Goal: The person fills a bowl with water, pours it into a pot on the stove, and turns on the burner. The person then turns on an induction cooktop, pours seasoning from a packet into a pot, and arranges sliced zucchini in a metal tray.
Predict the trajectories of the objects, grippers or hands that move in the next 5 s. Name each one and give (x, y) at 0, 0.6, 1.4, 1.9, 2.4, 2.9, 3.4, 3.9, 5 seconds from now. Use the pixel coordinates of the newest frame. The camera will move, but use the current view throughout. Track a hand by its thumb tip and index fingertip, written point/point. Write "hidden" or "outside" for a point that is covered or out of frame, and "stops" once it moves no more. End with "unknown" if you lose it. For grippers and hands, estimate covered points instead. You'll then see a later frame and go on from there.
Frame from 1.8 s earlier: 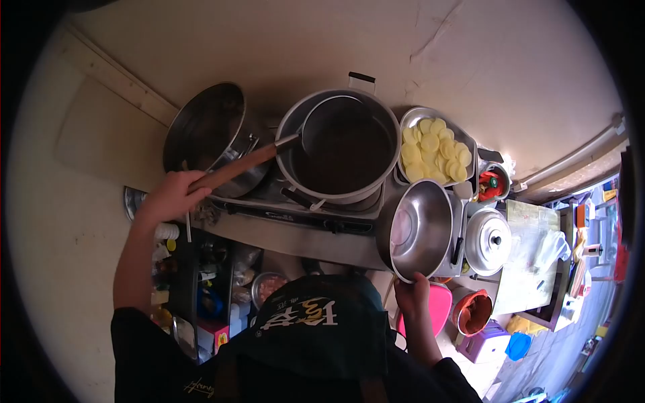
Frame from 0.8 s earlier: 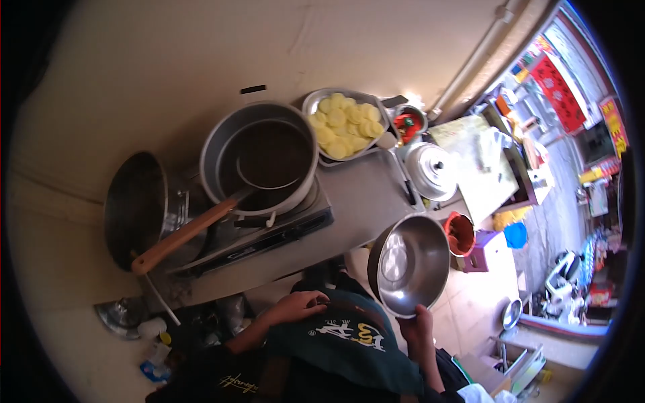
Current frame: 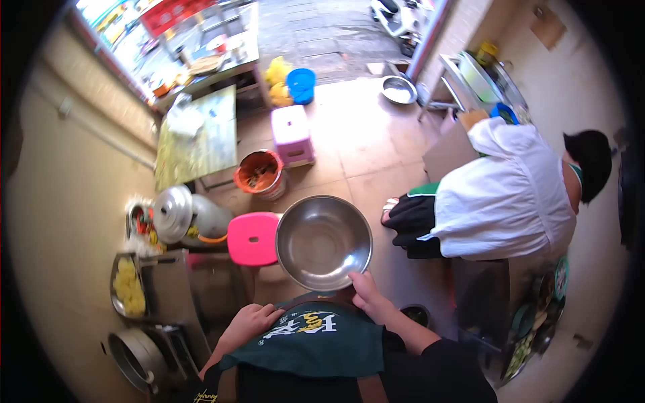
stainless steel bowl: (324, 243) (385, 148) (445, 71) (471, 53) (485, 64) (489, 67) (489, 70) stops
left hand: (272, 328)/(284, 314) (353, 181)/(354, 180) (425, 48)/(426, 58) (456, 41)/(457, 49) (474, 54)/(472, 59) (480, 58)/(477, 63) stops
right hand: (349, 271)/(343, 267) (402, 177)/(396, 174) (449, 86)/(449, 89) (477, 66)/(475, 67) (509, 82)/(508, 78) (505, 85)/(505, 85) (498, 94)/(497, 95) (513, 39)/(513, 38) (520, 18)/(514, 6)

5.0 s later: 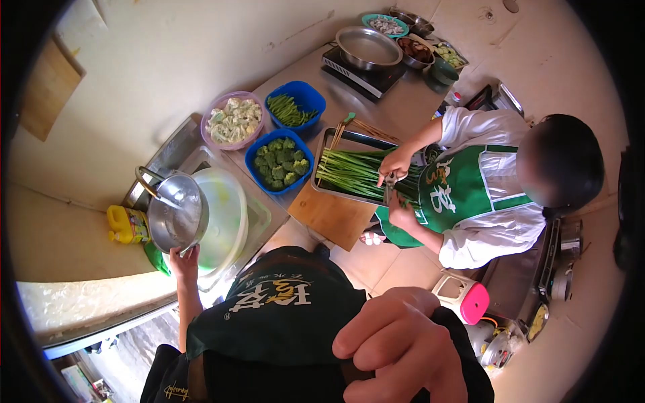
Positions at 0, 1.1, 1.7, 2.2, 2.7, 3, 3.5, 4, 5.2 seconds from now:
right hand: (400, 402)/outside outside outside outside (304, 269)/(301, 273) (302, 272)/(288, 266) (314, 274)/(309, 269) (308, 274)/(300, 270) (352, 185)/(347, 166)

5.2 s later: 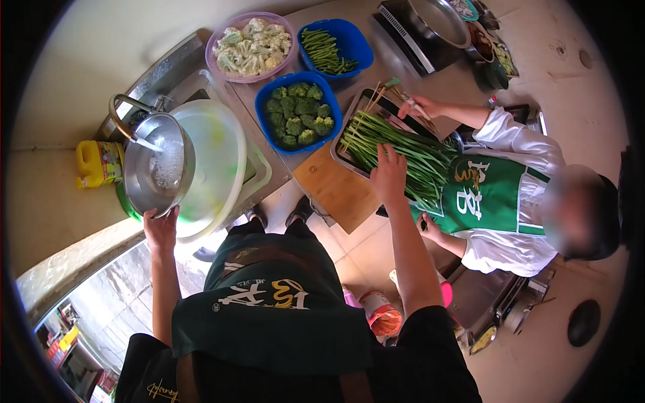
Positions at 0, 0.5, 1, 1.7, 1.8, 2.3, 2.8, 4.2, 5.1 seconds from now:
right hand: (380, 167)/(382, 144) (379, 164)/(380, 141) (387, 164)/(383, 138) (383, 205)/(378, 179) (385, 210)/(382, 181) (392, 229)/(394, 199) (390, 234)/(391, 208) (377, 241)/(375, 216) (399, 233)/(405, 204)

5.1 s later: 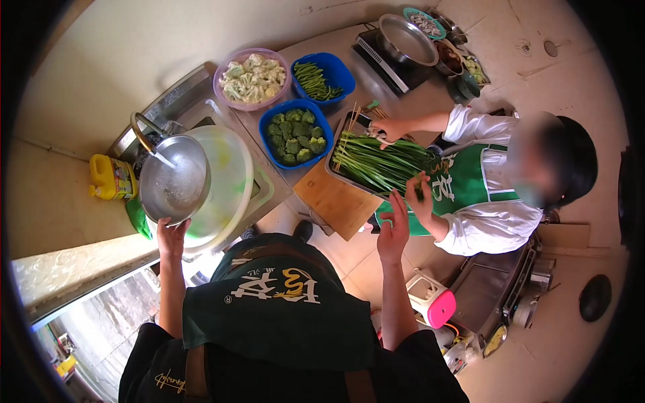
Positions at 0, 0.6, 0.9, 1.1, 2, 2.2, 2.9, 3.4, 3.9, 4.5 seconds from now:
left hand: (168, 217)/(174, 210) (168, 217)/(174, 208) (169, 217)/(174, 208) (170, 219)/(173, 208) (173, 221)/(176, 208) (173, 225)/(174, 213) (162, 244)/(165, 230) (197, 285)/(209, 270) (192, 288)/(206, 272) (192, 298)/(201, 279)
right hand: (390, 223)/(391, 197) (389, 223)/(392, 198) (390, 221)/(393, 198) (392, 215)/(392, 196) (226, 208)/(223, 201) (202, 202)/(204, 200) (192, 203)/(188, 195) (193, 206)/(191, 197) (191, 212)/(190, 199) (197, 208)/(195, 201)

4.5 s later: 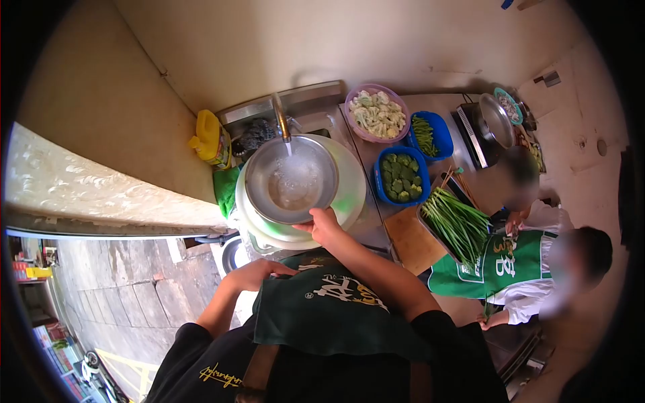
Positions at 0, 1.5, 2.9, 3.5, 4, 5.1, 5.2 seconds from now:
stainless steel bowl: (291, 179) (292, 182) (292, 188) (291, 188) (293, 186) (299, 185) (302, 186)
left hand: (284, 289)/(297, 273) (253, 119)/(254, 118) (302, 126)/(307, 123) (299, 123)/(305, 121) (299, 124)/(306, 121) (294, 126)/(298, 114) (292, 129)/(296, 120)
right hand: (309, 208)/(305, 200) (313, 211)/(313, 200) (316, 217)/(316, 206) (314, 215)/(314, 204) (315, 213)/(315, 203) (320, 214)/(323, 200) (323, 219)/(326, 205)

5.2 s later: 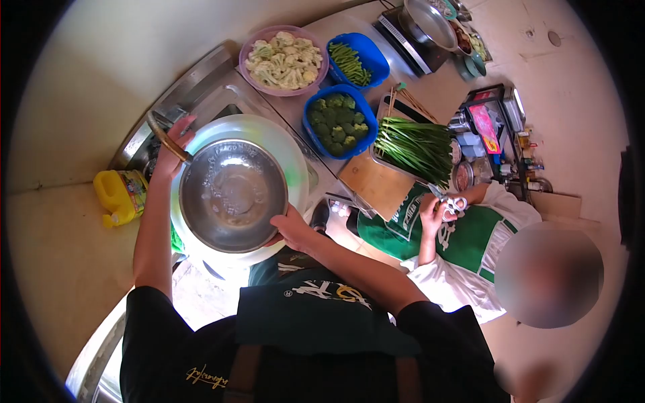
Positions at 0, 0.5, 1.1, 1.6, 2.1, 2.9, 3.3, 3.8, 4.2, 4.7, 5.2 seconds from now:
stainless steel bowl: (233, 195) (270, 218) (372, 277) (400, 301) (436, 315) (494, 283) (510, 261) (526, 240) (535, 233) (545, 233) (552, 233)
left hand: (190, 134)/(191, 119) (191, 213)/(192, 200) (282, 277)/(283, 272) (284, 290)/(286, 290) (294, 258)/(294, 255) (424, 160)/(425, 154) (446, 139)/(450, 131) (494, 200)/(493, 198) (538, 222)/(533, 222) (548, 224)/(545, 225) (557, 225)/(553, 226)
right hand: (271, 221)/(267, 199) (308, 247)/(301, 224) (383, 300)/(380, 283) (397, 325)/(397, 313) (426, 333)/(427, 326) (488, 297)/(487, 293) (506, 274)/(505, 269) (522, 251)/(521, 248) (532, 243)/(531, 240) (542, 243)/(540, 240) (548, 238)/(547, 234)

